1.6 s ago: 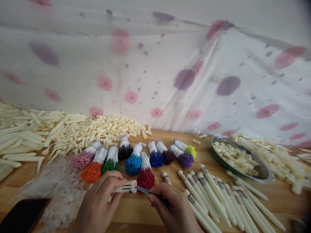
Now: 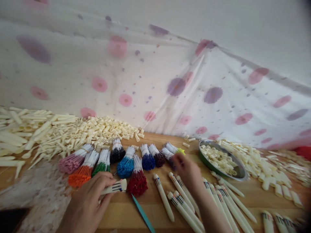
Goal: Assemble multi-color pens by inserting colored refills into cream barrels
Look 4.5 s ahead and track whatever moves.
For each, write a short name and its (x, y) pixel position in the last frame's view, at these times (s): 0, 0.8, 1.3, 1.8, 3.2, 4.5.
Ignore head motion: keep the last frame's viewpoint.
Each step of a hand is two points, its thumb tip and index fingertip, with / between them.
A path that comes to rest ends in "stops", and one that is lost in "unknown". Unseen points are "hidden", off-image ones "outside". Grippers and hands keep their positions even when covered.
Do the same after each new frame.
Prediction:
cream multi-color pen barrel: (114, 188) (114, 188) (114, 189) (117, 190) (122, 196) (116, 190)
teal tweezers: (143, 214) (143, 214) (143, 214) (143, 214) (143, 214) (151, 181)
yellow-tipped white refill: hidden hidden (192, 162) (147, 187) (142, 196) hidden
left hand: (110, 185)/(114, 188) (111, 185)/(115, 188) (109, 186)/(115, 188) (115, 191)/(118, 189) (120, 197)/(124, 198) (117, 191)/(115, 188)
right hand: (172, 158)/(171, 163) (181, 149)/(182, 147) (190, 159)/(193, 166) (173, 184)/(173, 192) (154, 199)/(155, 206) (151, 183)/(145, 179)

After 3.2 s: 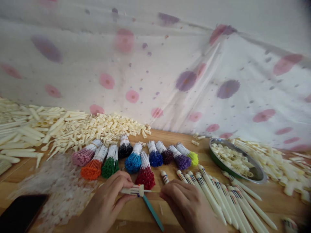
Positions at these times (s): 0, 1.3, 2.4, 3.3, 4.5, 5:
cream multi-color pen barrel: (131, 190) (125, 184) (128, 187) (133, 193) (132, 198) (134, 199)
teal tweezers: (153, 212) (159, 177) (147, 189) (149, 193) (152, 200) (151, 202)
left hand: (128, 191)/(132, 192) (125, 185)/(123, 182) (126, 189)/(127, 186) (132, 191)/(134, 193) (133, 203)/(133, 197) (134, 204)/(134, 198)
right hand: (163, 195)/(163, 202) (159, 180)/(153, 176) (149, 191)/(146, 192) (155, 196)/(150, 192) (157, 201)/(154, 201) (158, 199)/(152, 206)

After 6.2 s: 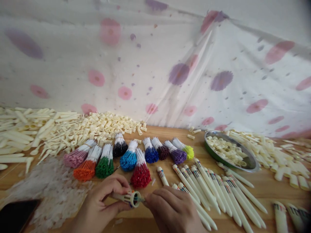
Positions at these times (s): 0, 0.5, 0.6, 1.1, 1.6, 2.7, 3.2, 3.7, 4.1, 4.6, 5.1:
cream multi-color pen barrel: (127, 198) (127, 197) (127, 198) (127, 199) (127, 195) (51, 157) (87, 170) (107, 183) (109, 187) (109, 189) (111, 190)
teal tweezers: (143, 200) (142, 198) (142, 200) (141, 200) (151, 190) hidden (139, 204) stops
cream pen cap with stem: hidden hidden hidden hidden hidden (98, 201) (116, 182) (119, 192) (117, 192) (119, 193) (122, 192)
left hand: (128, 200)/(125, 201) (129, 200)/(125, 199) (130, 201)/(126, 198) (130, 204)/(126, 201) (127, 199)/(123, 194) (61, 157)/(53, 156) (90, 175)/(89, 175) (107, 186)/(115, 180) (110, 190)/(116, 183) (112, 194)/(117, 188) (112, 193)/(118, 187)
right hand: (151, 198)/(145, 204) (151, 199)/(145, 201) (151, 200)/(147, 202) (151, 201)/(146, 205) (158, 190)/(154, 191) (125, 200)/(124, 201) (125, 183)/(123, 181) (128, 195)/(123, 188) (123, 194)/(118, 188) (122, 197)/(119, 191) (125, 193)/(129, 190)

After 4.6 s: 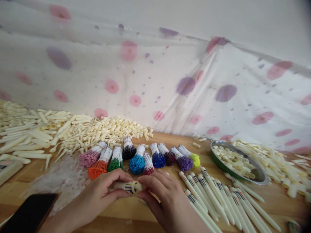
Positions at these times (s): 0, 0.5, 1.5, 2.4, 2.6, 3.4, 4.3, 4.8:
cream multi-color pen barrel: (124, 186) (126, 187) (127, 188) (134, 181) (125, 173) (114, 182) (106, 168) (113, 173)
cream pen cap with stem: (138, 187) (141, 186) (140, 188) (140, 179) (142, 176) (138, 190) (133, 212) (133, 214)
left hand: (127, 191)/(131, 185) (127, 190)/(132, 185) (128, 193)/(132, 186) (127, 184)/(142, 174) (125, 185)/(137, 166) (119, 169)/(116, 177) (98, 161)/(102, 154) (105, 167)/(111, 160)
right hand: (139, 192)/(136, 186) (143, 188)/(144, 187) (141, 189)/(147, 195) (143, 165)/(146, 190) (146, 163)/(146, 188) (146, 181)/(141, 200) (142, 199)/(143, 208) (157, 202)/(154, 202)

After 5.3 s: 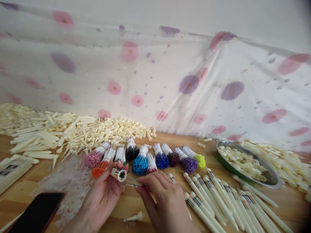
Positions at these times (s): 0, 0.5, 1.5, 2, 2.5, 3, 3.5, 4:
cream pen cap with stem: (136, 217) (136, 217) (136, 217) (136, 217) (140, 192) (126, 182) (125, 180) (125, 182)
left hand: (110, 166)/(116, 160) (113, 167)/(118, 161) (112, 166)/(117, 160) (107, 166)/(114, 160) (109, 164)/(112, 159) (111, 165)/(115, 161) (113, 167)/(118, 162) (112, 159)/(117, 156)
right hand: (142, 185)/(139, 187) (138, 182)/(137, 188) (146, 180)/(140, 188) (160, 203)/(158, 201) (145, 198)/(142, 196) (131, 192)/(134, 189) (126, 187)/(129, 187) (126, 190)/(127, 186)

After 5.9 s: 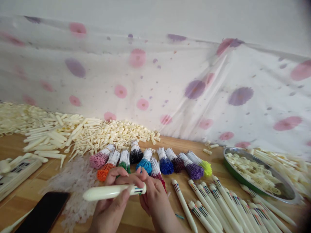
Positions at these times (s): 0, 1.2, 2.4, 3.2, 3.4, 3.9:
cream multi-color pen barrel: (116, 192) (141, 209) (138, 182) (143, 180) (142, 187) (142, 188)
cream pen cap with stem: (145, 188) (159, 183) (144, 165) (147, 166) stops
left hand: (133, 190)/(127, 178) (145, 198)/(151, 224) (142, 185)/(138, 175) (143, 187)/(143, 177) (141, 185)/(144, 178) (140, 184)/(145, 194)
right hand: (148, 170)/(144, 194) (154, 169)/(165, 184) (143, 172)/(138, 179) (158, 160)/(140, 172) (153, 162)/(138, 171) (148, 172)/(142, 172)

